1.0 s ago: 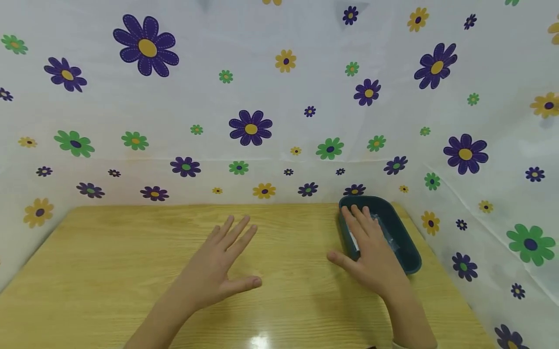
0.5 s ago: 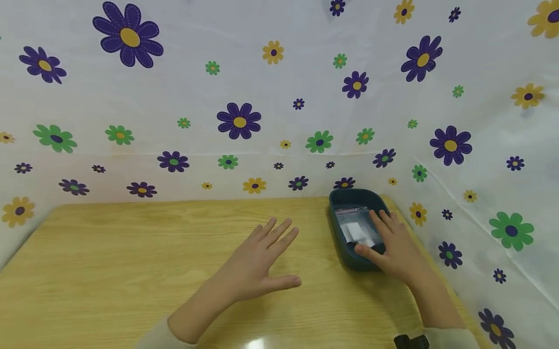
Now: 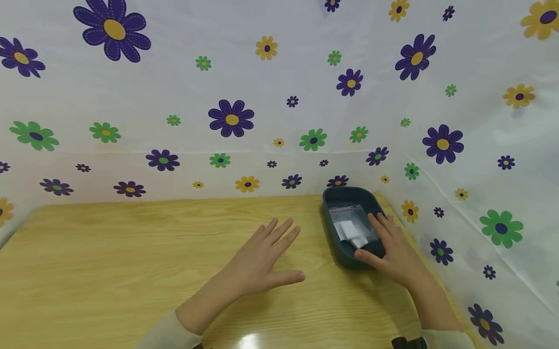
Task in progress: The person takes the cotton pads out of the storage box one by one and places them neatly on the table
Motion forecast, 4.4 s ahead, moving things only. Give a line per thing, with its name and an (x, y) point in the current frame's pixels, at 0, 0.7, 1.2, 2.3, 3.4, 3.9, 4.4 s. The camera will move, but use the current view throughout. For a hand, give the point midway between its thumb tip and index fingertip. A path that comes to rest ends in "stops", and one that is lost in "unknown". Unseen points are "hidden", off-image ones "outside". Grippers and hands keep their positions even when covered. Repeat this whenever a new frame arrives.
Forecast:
dark teal plastic storage box: (355, 227) (355, 227) (364, 226) (349, 227) hidden (306, 231) (293, 233)
right hand: (348, 230) (365, 231) (365, 231) (352, 233) unknown

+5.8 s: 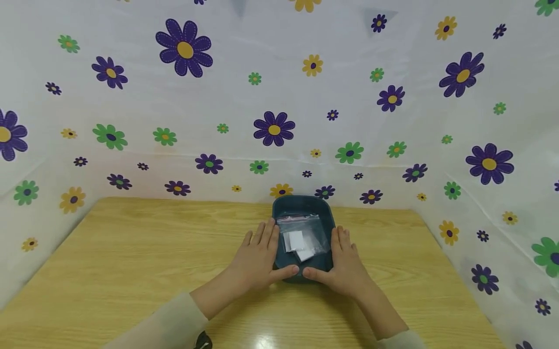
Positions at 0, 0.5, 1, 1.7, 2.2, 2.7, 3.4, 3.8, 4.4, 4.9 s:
dark teal plastic storage box: hidden (300, 240) (292, 240) (280, 240) (271, 239) (262, 238) (248, 238) (243, 237) (239, 238) (236, 237)

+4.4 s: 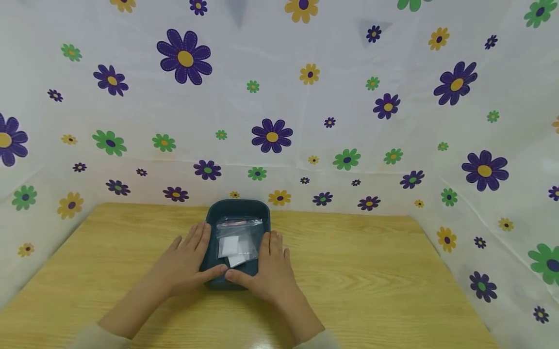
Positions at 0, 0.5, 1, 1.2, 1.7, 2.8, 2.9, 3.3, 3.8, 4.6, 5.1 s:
clear bag with white cotton pad: (238, 238) (238, 238) (238, 238) (238, 238) (215, 218) (211, 217) (212, 217) (219, 212) (229, 197) (233, 211) (244, 210)
right hand: (242, 245) (250, 215) (245, 211) (246, 214) (248, 216) (224, 227) (223, 227) (229, 221) (246, 211) (246, 216) (256, 218)

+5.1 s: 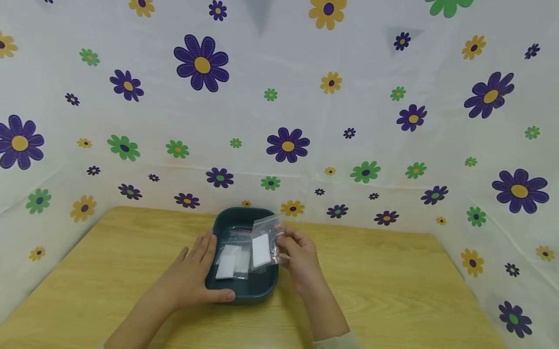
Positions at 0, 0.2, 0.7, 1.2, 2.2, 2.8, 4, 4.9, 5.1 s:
clear bag with white cotton pad: (267, 242) (272, 244) (278, 241) (289, 239) (301, 237) (302, 240) (295, 252) stops
right hand: (268, 229) (272, 230) (279, 228) (287, 224) (298, 224) (298, 228) (292, 241) (294, 243) (296, 243)

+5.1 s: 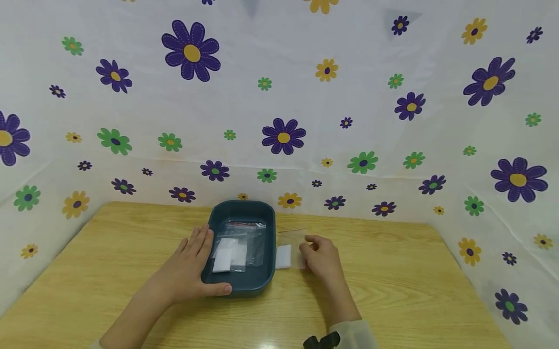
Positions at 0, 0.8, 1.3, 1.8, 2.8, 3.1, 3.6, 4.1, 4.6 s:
right hand: (293, 237) (291, 234) (280, 216) (250, 214) (245, 220) (247, 220) (248, 222) (246, 225) (236, 225)

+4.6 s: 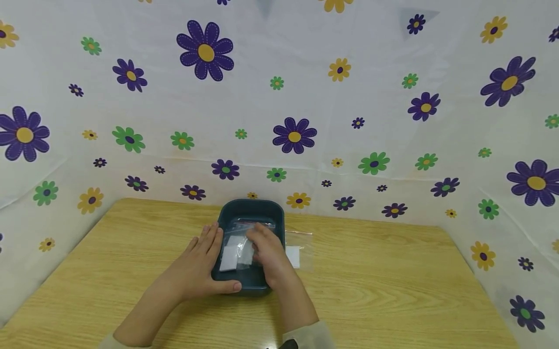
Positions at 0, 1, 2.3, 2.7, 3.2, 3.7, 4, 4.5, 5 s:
clear bag with white cotton pad: (238, 249) (233, 254) (244, 242) (249, 242) (250, 242) (277, 238) (282, 236) (292, 233) (300, 232)
right hand: (245, 224) (232, 236) (247, 222) (251, 220) (252, 223) (278, 219) (283, 217) (293, 215) (301, 214)

